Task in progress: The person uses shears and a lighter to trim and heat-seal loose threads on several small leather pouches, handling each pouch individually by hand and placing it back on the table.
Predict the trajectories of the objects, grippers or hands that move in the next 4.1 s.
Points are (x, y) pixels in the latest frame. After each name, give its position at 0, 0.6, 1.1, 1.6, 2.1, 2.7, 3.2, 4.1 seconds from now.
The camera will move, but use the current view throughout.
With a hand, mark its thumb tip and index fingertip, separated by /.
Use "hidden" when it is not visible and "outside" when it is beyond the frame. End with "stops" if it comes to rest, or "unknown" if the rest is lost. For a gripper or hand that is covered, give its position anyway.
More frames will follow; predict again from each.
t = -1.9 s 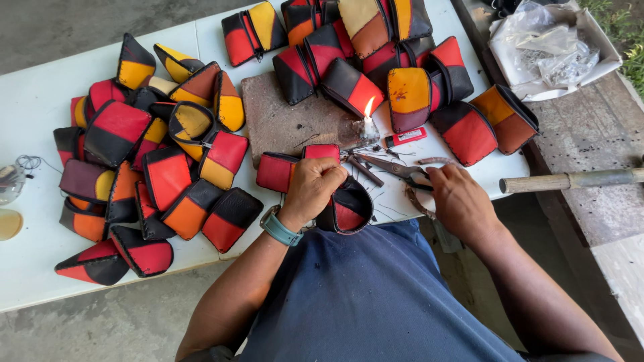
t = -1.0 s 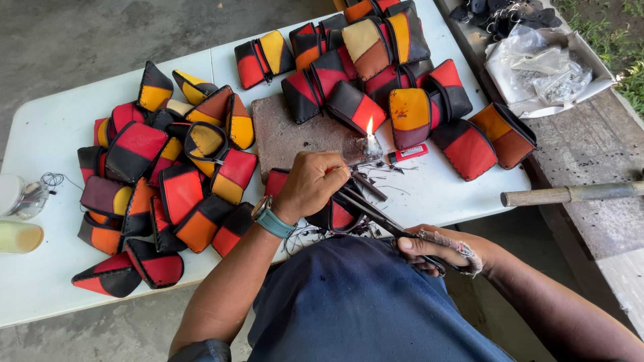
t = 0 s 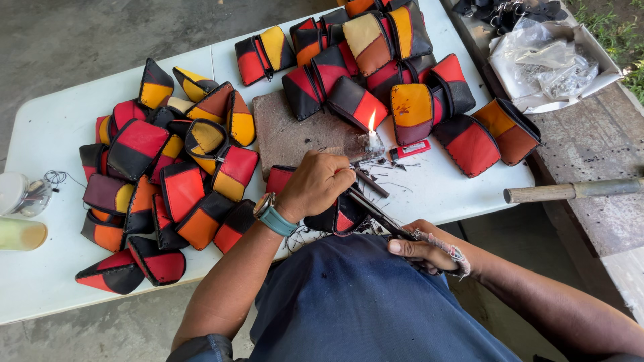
large metal shears with wrapped handles: (396, 230) (444, 216) (431, 207) (423, 196) (420, 189) stops
red and black leather pouch: (338, 212) (320, 191) (322, 199) (321, 190) (326, 179) (344, 202) (338, 188) (363, 183)
left hand: (351, 170)/(335, 180) (321, 147)/(305, 160) (306, 165)/(316, 168) (306, 177)/(304, 147) (308, 178)/(306, 139) (355, 235)/(357, 169) (358, 199)/(335, 167) (366, 205)/(355, 153)
right hand: (391, 244)/(403, 233) (432, 244)/(449, 227) (457, 228)/(445, 198) (443, 214)/(435, 190) (391, 213)/(404, 182) (352, 229)/(352, 188) (353, 229)/(367, 181) (360, 213)/(376, 164)

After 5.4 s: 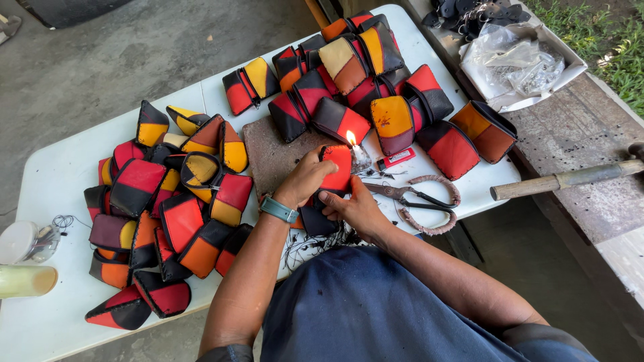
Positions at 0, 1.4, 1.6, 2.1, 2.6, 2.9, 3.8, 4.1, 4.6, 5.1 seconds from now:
red and black leather pouch: (336, 169) (346, 178) (351, 180) (342, 175) (340, 163) (338, 163) (343, 158) (343, 157) (339, 161) (342, 156)
left hand: (334, 165)/(342, 160) (343, 179)/(352, 158) (357, 190)/(352, 164) (353, 197)/(340, 154) (347, 183)/(333, 139) (345, 183)/(332, 156) (344, 177)/(336, 152) (348, 177)/(337, 152) (347, 180)/(324, 143) (349, 176)/(333, 145)
right hand: (322, 194)/(333, 184) (324, 204)/(338, 183) (332, 206)/(344, 181) (329, 207)/(333, 176) (325, 190)/(322, 177) (323, 188)/(320, 174) (323, 180)/(317, 171) (325, 179)/(318, 170) (322, 186)/(316, 171) (326, 180)/(321, 164)

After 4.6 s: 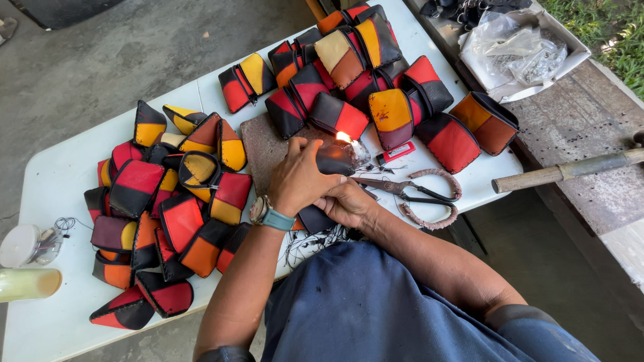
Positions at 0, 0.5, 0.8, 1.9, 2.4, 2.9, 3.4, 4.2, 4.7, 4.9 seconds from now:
red and black leather pouch: (335, 159) (337, 154) (334, 163) (302, 182) (309, 175) (313, 180) (320, 178) (330, 165) (331, 160) (331, 159)
left hand: (343, 178)/(318, 142) (344, 174)/(328, 144) (343, 184)/(324, 151) (272, 157)/(279, 154) (267, 153)/(283, 150) (299, 197)/(291, 158) (324, 201)/(310, 159) (329, 174)/(334, 159) (331, 166)/(339, 150) (331, 166)/(338, 148)
right hand: (319, 185)/(312, 170) (322, 179)/(316, 163) (320, 192)/(314, 170) (328, 227)/(325, 162) (332, 205)/(337, 157) (336, 211)/(349, 147) (336, 199)/(337, 162) (337, 179)/(340, 160) (339, 175)/(342, 155) (338, 175)/(341, 154)

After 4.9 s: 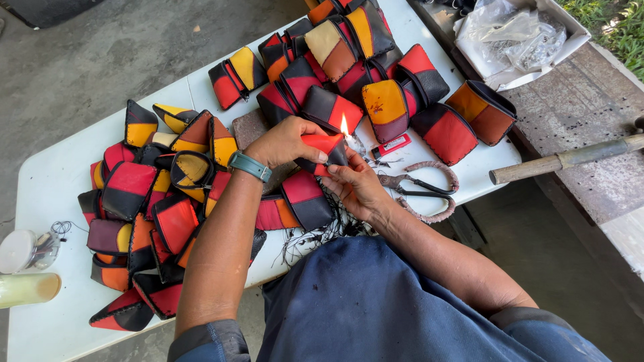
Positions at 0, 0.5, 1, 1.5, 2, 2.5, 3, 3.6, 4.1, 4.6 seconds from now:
red and black leather pouch: (324, 153) (320, 159) (310, 154) (299, 155) (307, 164) (304, 166) (313, 156) (325, 150) stops
left hand: (324, 160)/(331, 141) (317, 174)/(324, 141) (301, 176)/(307, 133) (293, 168)/(299, 140) (303, 188)/(292, 135) (307, 179)/(288, 142) (313, 158)/(303, 131) (320, 146)/(316, 127) (325, 140)/(318, 127) (326, 140)/(320, 127)
right hand: (332, 169)/(335, 147) (324, 180)/(335, 150) (321, 185)/(338, 140) (312, 196)/(329, 151) (307, 202)/(326, 148) (308, 201)/(330, 155) (314, 194)/(332, 154) (319, 184)/(343, 149) (324, 180)/(342, 148) (324, 181)/(340, 148)

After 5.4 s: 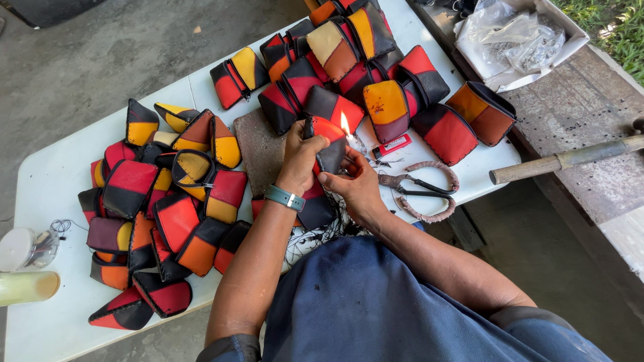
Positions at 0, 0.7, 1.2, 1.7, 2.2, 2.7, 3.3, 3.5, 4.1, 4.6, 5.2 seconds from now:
red and black leather pouch: (325, 144) (326, 145) (296, 168) (269, 192) (213, 194) (208, 216) stops
crimson and black leather pouch: (316, 205) (316, 205) (316, 205) (316, 205) (316, 205) (307, 194) (348, 182) (351, 183) (321, 190) (330, 215) (330, 223)
crimson and orange leather pouch: (281, 215) (281, 215) (281, 215) (281, 215) (281, 215) (281, 215) (280, 213) (252, 222) stops
left hand: (325, 138)/(320, 126) (324, 139)/(318, 126) (295, 166)/(299, 143) (274, 176)/(282, 167) (248, 196)/(212, 176) (251, 203)/(209, 174) (285, 217)/(276, 195) (283, 199)/(270, 181) (295, 190)/(283, 174) (312, 214)/(316, 184) (314, 196)/(318, 204)
right hand: (323, 178)/(340, 148) (324, 178)/(340, 148) (309, 207)/(335, 149) (294, 219)/(294, 175) (311, 238)/(300, 180) (295, 225)/(298, 161) (342, 205)/(340, 158) (360, 198)/(330, 174) (338, 195)/(350, 167) (344, 205)/(341, 207) (342, 213)/(343, 213)

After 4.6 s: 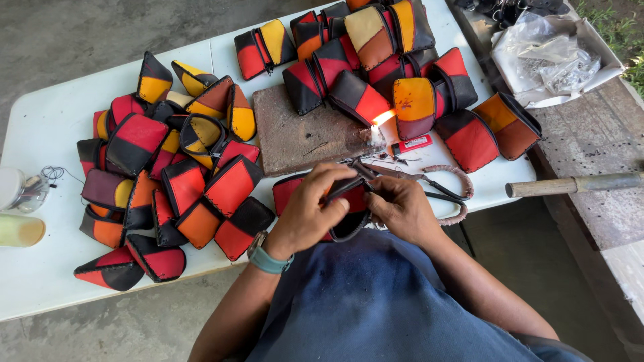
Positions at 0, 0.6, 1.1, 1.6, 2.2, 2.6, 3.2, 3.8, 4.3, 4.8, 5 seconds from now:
large metal shears with wrapped handles: (418, 180) (418, 180) (418, 180) (418, 180) (418, 180) (418, 180) (418, 180) (424, 190) (421, 218) (408, 216) (405, 217)
crimson and black leather pouch: (345, 204) (342, 212) (357, 253) (358, 243) (359, 240) (362, 238) (355, 235) (348, 186) (346, 175) (349, 186) (348, 185)
left hand: (344, 200)/(352, 170) (341, 182)/(341, 191) (352, 227)/(355, 226) (361, 211)/(370, 210) (354, 215)/(354, 208) (356, 209)/(369, 212) (356, 199)/(367, 200) (345, 157)/(363, 162) (348, 141)/(362, 152) (362, 145)/(377, 160) (362, 144)/(375, 160)
right hand: (369, 196)/(366, 197) (368, 204)/(368, 204) (376, 239)/(375, 229) (371, 233)/(370, 220) (375, 231)/(379, 211) (376, 225)/(376, 223) (369, 219)/(374, 206) (453, 217)/(449, 194) (424, 260)/(428, 239) (419, 227)/(416, 242) (415, 226)/(413, 237)

